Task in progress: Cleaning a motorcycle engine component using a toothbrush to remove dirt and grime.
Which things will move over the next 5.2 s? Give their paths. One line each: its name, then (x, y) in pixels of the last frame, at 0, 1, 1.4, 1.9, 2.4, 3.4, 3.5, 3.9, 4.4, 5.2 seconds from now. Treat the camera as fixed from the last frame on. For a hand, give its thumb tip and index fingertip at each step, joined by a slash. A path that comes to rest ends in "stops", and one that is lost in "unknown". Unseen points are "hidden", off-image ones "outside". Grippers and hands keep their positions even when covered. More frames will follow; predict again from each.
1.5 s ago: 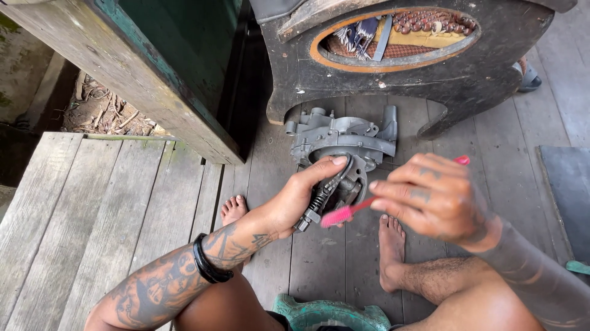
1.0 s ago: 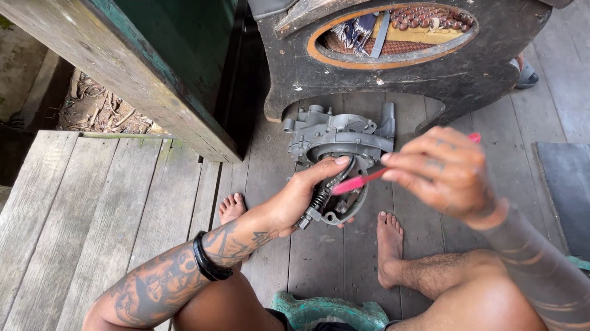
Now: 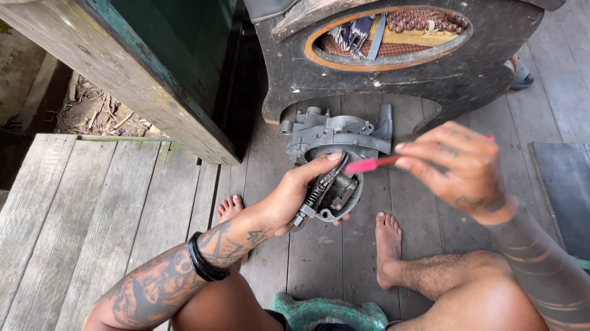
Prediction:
pink and red toothbrush: (389, 161) (390, 164) (372, 189) (381, 168) (367, 197) (364, 185) (371, 173) (369, 189) (377, 172) (374, 184)
small metal engine part with spring: (330, 189) (323, 183) (323, 184) (325, 182) (324, 185) (321, 181) (321, 180) (321, 178) (319, 176) (323, 189)
left hand: (330, 153)/(351, 176) (322, 149)/(343, 168) (323, 151)/(343, 167) (323, 148)/(344, 166) (324, 150)/(342, 164) (320, 147)/(338, 168) (318, 146)/(338, 166) (318, 145)/(338, 168) (315, 143)/(337, 163) (326, 159)/(341, 162)
right hand: (401, 161)/(400, 150) (402, 165)/(401, 154) (388, 190)/(385, 178) (396, 169)/(393, 157) (382, 197)/(379, 186) (380, 190)/(380, 180) (385, 178)/(385, 170) (383, 192)/(381, 184) (393, 176)/(391, 168) (390, 189)/(391, 179)

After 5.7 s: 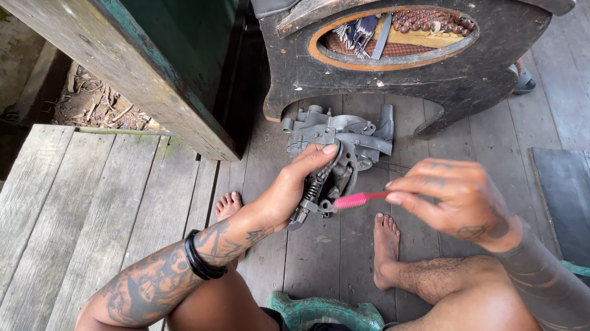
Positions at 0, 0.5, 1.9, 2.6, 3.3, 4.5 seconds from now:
pink and red toothbrush: (378, 195) (382, 174) (379, 180) (376, 188) (432, 168) (400, 175)
left hand: (325, 147)/(332, 164) (325, 149)/(338, 162) (328, 151)/(339, 164) (327, 152)/(340, 165) (319, 152)/(345, 159) (326, 157)/(342, 157)
right hand: (397, 200)/(393, 189) (398, 179)/(398, 172) (395, 185)/(395, 175) (393, 193)/(392, 183) (436, 174)/(433, 163) (415, 173)/(416, 162)

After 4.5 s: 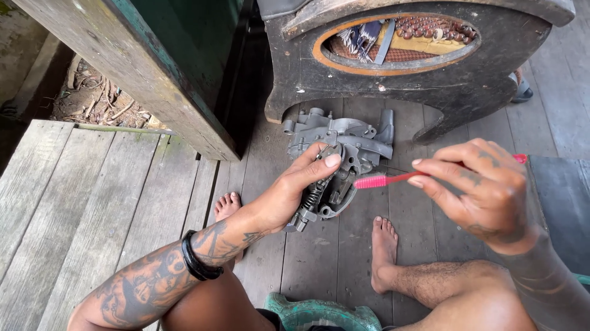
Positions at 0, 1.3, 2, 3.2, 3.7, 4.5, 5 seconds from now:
pink and red toothbrush: (402, 177) (399, 175) (383, 185) (380, 173) (375, 182) (377, 183) (381, 186)
left hand: (329, 158)/(344, 158) (340, 166)/(347, 159) (342, 171)/(342, 160) (337, 168)/(334, 165) (342, 169)/(339, 170) (335, 156)/(350, 168) (337, 151)/(350, 166)
right hand: (417, 176)/(418, 165) (415, 175)/(415, 166) (400, 184)/(402, 176) (390, 169)/(393, 164) (388, 180)/(389, 174) (389, 184)/(388, 173) (397, 186)/(393, 176)

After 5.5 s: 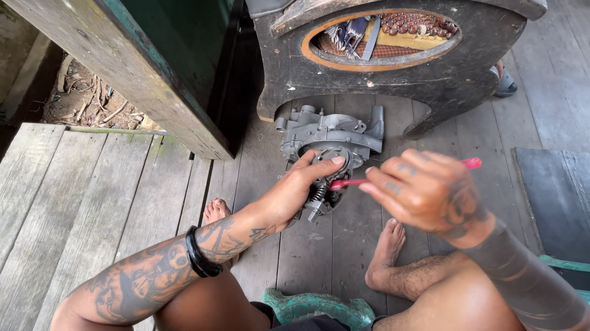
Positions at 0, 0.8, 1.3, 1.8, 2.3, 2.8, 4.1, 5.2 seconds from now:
pink and red toothbrush: (360, 182) (353, 186) (361, 175) (354, 185) (359, 175) (365, 162) (348, 193) (348, 181)
small metal engine part with spring: (326, 184) (314, 180) (307, 177) (309, 179) (312, 181) (308, 177) (311, 173) (307, 169)
left hand: (334, 159)/(340, 166) (319, 152)/(326, 154) (312, 143)/(321, 159) (316, 147)/(323, 163) (318, 146)/(320, 165) (316, 142)/(322, 159) (312, 140)/(326, 157) (300, 135)/(321, 163)
right hand: (368, 178)/(373, 172) (370, 184)/(366, 174) (378, 177)/(374, 169) (369, 187)/(365, 178) (374, 179)/(369, 171) (377, 160)/(375, 159) (359, 185)/(357, 186) (364, 177)/(359, 179)

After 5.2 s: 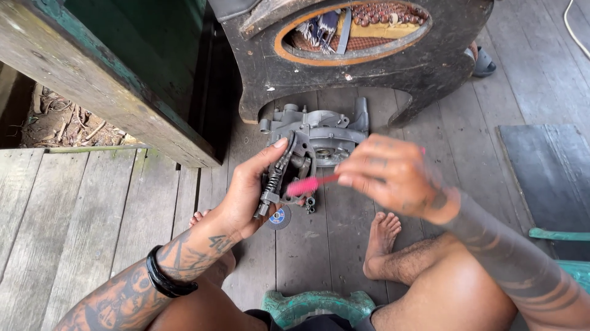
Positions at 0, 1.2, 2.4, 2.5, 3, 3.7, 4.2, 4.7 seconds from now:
pink and red toothbrush: (329, 179) (328, 183) (331, 167) (326, 183) (335, 160) (331, 173) (327, 184) (331, 179)
right hand: (345, 174)/(340, 176) (342, 179)/(334, 179) (345, 166)/(339, 167) (342, 179)/(332, 180) (349, 161)/(341, 161) (346, 171)/(339, 171) (343, 182)/(334, 180) (347, 179)/(338, 177)

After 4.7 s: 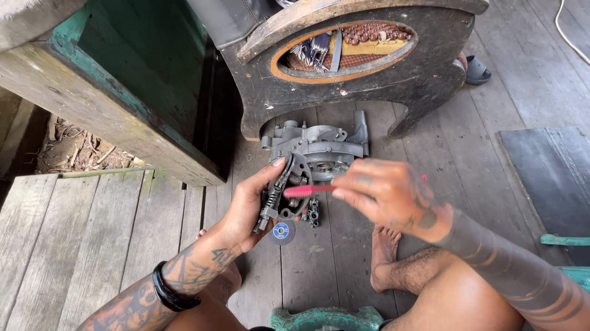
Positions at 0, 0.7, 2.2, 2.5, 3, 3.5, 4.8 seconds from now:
pink and red toothbrush: (324, 188) (362, 115) (357, 142) (355, 143) (339, 142) (337, 149) (360, 156)
small metal engine part with spring: (286, 189) (295, 98) (279, 127) (279, 130) (287, 138) (288, 155) (296, 167)
left hand: (276, 158)/(301, 183) (281, 66)/(315, 79) (268, 98)/(298, 120) (271, 102)/(294, 126) (283, 110)/(301, 127) (283, 130)/(296, 144) (296, 144)/(289, 145)
right hand: (339, 188)/(331, 187) (374, 120)/(369, 105) (372, 147)/(363, 134) (371, 147)/(362, 136) (352, 146)/(346, 135) (350, 152)/(344, 142) (377, 158)/(370, 148)

